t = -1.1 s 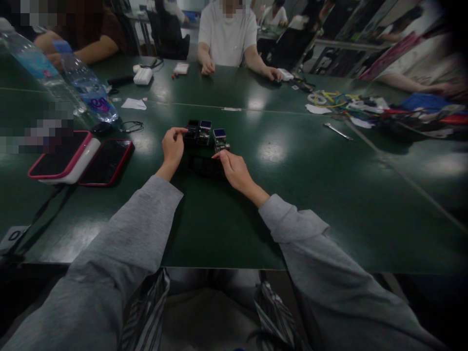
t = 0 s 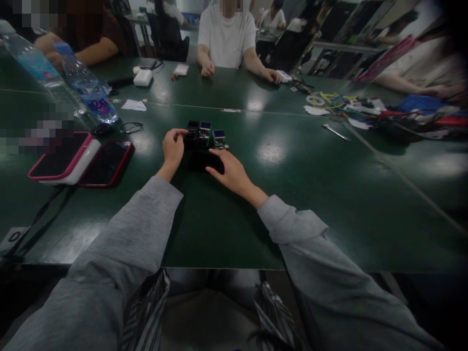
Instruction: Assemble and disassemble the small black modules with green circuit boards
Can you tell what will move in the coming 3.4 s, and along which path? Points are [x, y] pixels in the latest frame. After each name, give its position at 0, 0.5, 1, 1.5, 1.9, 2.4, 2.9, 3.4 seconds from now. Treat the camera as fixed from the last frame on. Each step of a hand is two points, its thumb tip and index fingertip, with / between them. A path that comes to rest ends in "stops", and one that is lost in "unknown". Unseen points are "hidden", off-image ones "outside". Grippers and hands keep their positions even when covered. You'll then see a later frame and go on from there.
black rectangular case tray: [206, 162] [275, 212] [403, 213] stops
green circuit board with small display: [220, 139] [220, 139] [220, 139] [220, 139] [222, 145] [225, 145] [223, 147] [228, 146]
right hand: [207, 168]/[208, 150] [277, 223]/[280, 195] [392, 214]/[440, 189] [215, 165]/[215, 146] [224, 156]/[223, 150] [231, 150]/[230, 147] [228, 151]/[229, 144] [236, 145]/[234, 144]

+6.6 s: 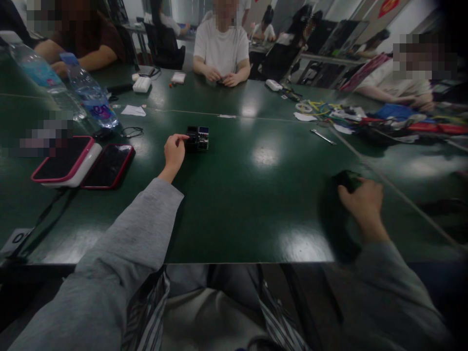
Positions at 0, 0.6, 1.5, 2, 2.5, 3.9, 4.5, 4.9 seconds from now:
green circuit board with small display: [203, 138] [203, 138] [203, 138] [206, 138] [208, 140] [212, 142] stops
black module cover with display window: [192, 138] [192, 138] [194, 135] [195, 135] [198, 136] [202, 137] stops
left hand: [180, 141]/[187, 139] [182, 142]/[188, 140] [196, 143]/[197, 138] [203, 149]/[207, 142] [202, 149]/[208, 144] [207, 147]/[210, 146] stops

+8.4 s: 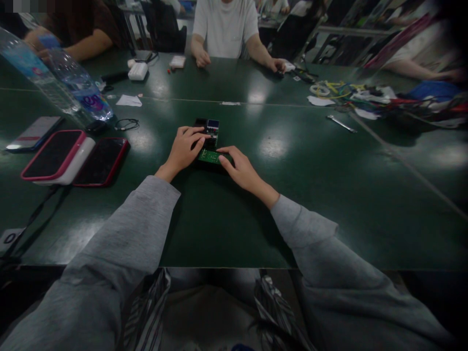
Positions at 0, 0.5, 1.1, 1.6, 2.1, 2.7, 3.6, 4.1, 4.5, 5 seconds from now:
black rectangular case tray: [214, 164] [214, 164] [214, 164] [214, 164] [214, 164] [214, 165] [214, 166] [214, 166] [209, 178] [209, 178]
green circuit board with small display: [213, 157] [213, 157] [212, 157] [212, 158] [213, 158] [213, 158] [215, 159] [215, 159] [208, 170] [208, 170]
left hand: [205, 138]/[210, 137] [205, 138]/[210, 137] [205, 138]/[211, 137] [205, 138]/[210, 137] [205, 138]/[211, 137] [205, 138]/[211, 137] [190, 128]/[194, 123] [183, 128]/[188, 126] [187, 131]/[191, 128] [195, 135]/[198, 134]
right hand: [220, 157]/[216, 152] [220, 157]/[216, 153] [220, 157]/[216, 152] [220, 157]/[216, 153] [220, 157]/[216, 153] [220, 158]/[217, 152] [219, 172]/[216, 152] [217, 171]/[216, 152] [227, 150]/[220, 143] [223, 151]/[215, 140]

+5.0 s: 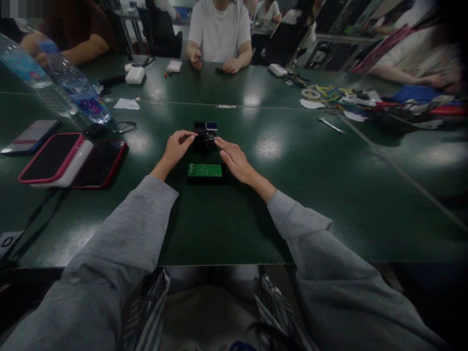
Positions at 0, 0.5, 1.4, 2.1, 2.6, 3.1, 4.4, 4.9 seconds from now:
green circuit board with small display: [211, 136] [218, 138] [308, 190] [354, 190] [398, 191] [398, 191] [398, 191] hidden
black module cover with display window: [199, 136] [201, 136] [201, 136] [203, 136] [205, 137] [223, 146] hidden hidden
left hand: [193, 137]/[196, 136] [194, 138]/[197, 137] [194, 138]/[197, 137] [195, 140]/[197, 138] [198, 143]/[201, 138] [201, 147]/[207, 145] stops
right hand: [220, 152]/[212, 141] [224, 150]/[223, 143] [310, 197]/[315, 190] unknown

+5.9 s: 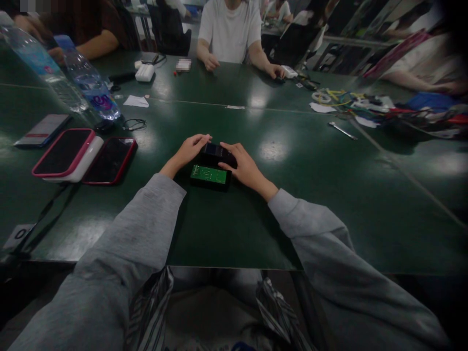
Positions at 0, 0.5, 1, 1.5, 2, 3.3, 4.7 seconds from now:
left hand: [208, 136]/[212, 139] [209, 135]/[212, 144] [212, 138]/[213, 149] [214, 138]/[211, 151] [214, 141]/[213, 147] [212, 139]/[211, 148] [214, 139]/[208, 150]
right hand: [219, 164]/[218, 144] [220, 165]/[222, 148] [220, 165]/[222, 147] [221, 165]/[223, 146] [224, 160]/[225, 146] [228, 154]/[228, 148] [228, 153]/[228, 150]

